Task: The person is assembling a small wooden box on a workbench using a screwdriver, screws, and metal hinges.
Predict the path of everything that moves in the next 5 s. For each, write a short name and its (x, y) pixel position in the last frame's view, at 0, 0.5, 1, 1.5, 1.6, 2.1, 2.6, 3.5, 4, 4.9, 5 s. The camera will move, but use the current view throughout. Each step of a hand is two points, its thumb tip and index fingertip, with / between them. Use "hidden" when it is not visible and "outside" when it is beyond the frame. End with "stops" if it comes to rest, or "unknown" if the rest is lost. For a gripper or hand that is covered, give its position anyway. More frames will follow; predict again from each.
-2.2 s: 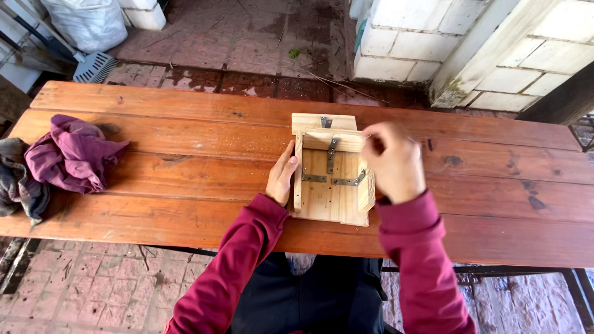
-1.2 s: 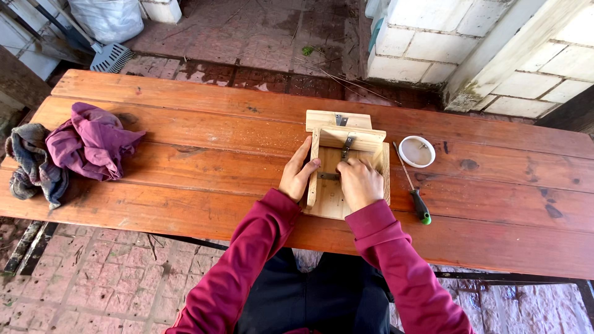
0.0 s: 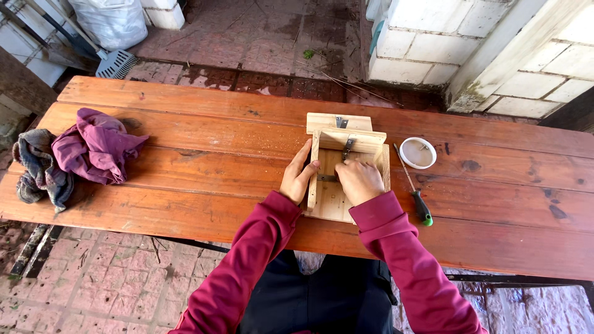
screwdriver with black and green handle: (414, 191) (414, 191) (470, 159) (359, 148) (357, 150) (357, 148) (354, 146) (351, 139) (348, 145) hidden hidden
left hand: (317, 160)/(312, 138) (314, 158)/(310, 138) (334, 155)/(335, 131) (349, 164)/(346, 163) (347, 165)/(343, 163) (348, 163)/(345, 160) (349, 160)/(345, 160) (344, 157)/(342, 158) (343, 161)/(342, 160) stops
right hand: (346, 174)/(343, 176) (409, 180)/(423, 184) (461, 163)/(482, 151) (369, 143)/(361, 117) (365, 145)/(358, 120) (365, 142)/(360, 118) (335, 124)/(372, 128) (352, 122)/(356, 120) (337, 113)/(354, 122) (352, 145)/(358, 133) (349, 138)/(353, 134)

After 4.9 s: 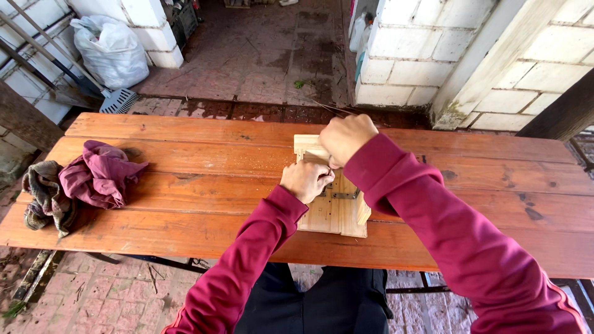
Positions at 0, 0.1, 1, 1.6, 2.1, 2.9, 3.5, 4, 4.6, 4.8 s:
screwdriver with black and green handle: hidden hidden hidden (333, 165) (368, 180) (423, 204) (402, 211) (381, 185) stops
small wooden panel with metal bracket: (309, 142) (309, 142) (309, 142) (309, 142) (309, 142) (309, 142) (309, 142) (309, 142) (314, 141) (317, 118)
left hand: (330, 179)/(329, 178) (331, 179)/(328, 178) (331, 181)/(329, 179) (328, 183)/(325, 179) (329, 182)/(327, 179) (288, 198)/(288, 167) (307, 235)/(288, 190) (305, 237)/(291, 193) (303, 238)/(293, 193) (294, 225)/(287, 188)
right hand: (334, 160)/(338, 150) (331, 155)/(335, 151) (330, 160)/(335, 151) (325, 118)/(323, 141) (352, 119)/(340, 132) (440, 221)/(448, 217) (401, 228)/(415, 229) (379, 186)/(385, 183) (327, 142)/(326, 141) (336, 126)/(335, 126)

